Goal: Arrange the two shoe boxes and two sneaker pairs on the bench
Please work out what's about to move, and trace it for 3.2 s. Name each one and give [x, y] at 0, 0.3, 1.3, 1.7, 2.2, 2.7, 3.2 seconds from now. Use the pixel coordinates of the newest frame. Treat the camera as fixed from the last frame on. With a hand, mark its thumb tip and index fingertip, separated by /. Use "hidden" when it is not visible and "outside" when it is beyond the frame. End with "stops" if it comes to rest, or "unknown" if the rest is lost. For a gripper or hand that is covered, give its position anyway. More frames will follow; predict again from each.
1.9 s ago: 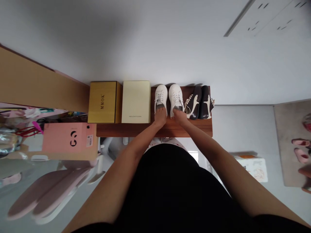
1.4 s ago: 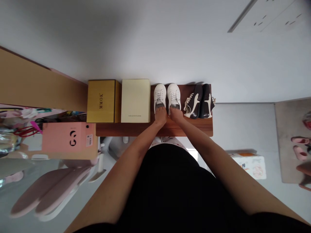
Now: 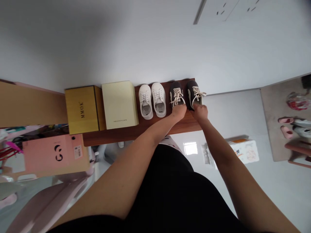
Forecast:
gold MMOK shoe box: [82, 109] [82, 109] [82, 109] [82, 109] [73, 114] [80, 114] [86, 111]
cream shoe box: [119, 105] [119, 105] [119, 105] [119, 105] [118, 109] [118, 111] [123, 106]
left hand: [183, 112]/[183, 109] [183, 109]/[185, 108] [154, 121]/[154, 124] [100, 136]/[101, 139] [72, 131]/[75, 132] [94, 139]/[100, 137] [99, 138]/[106, 130]
right hand: [191, 111]/[193, 110] [190, 109]/[191, 107] [175, 115]/[175, 113] [138, 137]/[140, 135] [122, 124]/[129, 121] [116, 138]/[115, 136] [125, 132]/[123, 131]

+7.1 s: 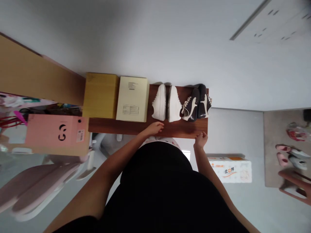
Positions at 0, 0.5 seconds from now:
left hand: [163, 128]/[164, 127] [125, 131]/[128, 129]
right hand: [202, 132]/[201, 131] [157, 115]/[160, 113]

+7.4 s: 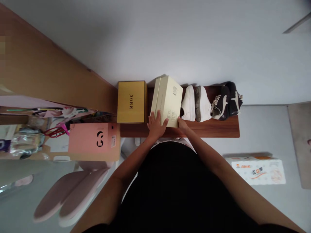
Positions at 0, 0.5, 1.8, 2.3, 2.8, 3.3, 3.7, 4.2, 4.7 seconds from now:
cream shoe box: [168, 101] [165, 101] [165, 107] [164, 103] stops
left hand: [168, 119]/[159, 112] [161, 119]/[154, 114] [153, 119]/[153, 118] [158, 119]/[152, 113] [160, 122]/[149, 115] [191, 121]/[183, 112] [192, 121]/[187, 116] [197, 118]/[196, 114] [192, 112]/[190, 111]
right hand: [179, 116]/[173, 117] [170, 112]/[167, 114] [173, 117]/[172, 114] [172, 113]/[174, 112] [178, 114]/[179, 112] [206, 121]/[209, 116] [201, 120]/[204, 117] [202, 120]/[202, 118] [199, 116]/[197, 114]

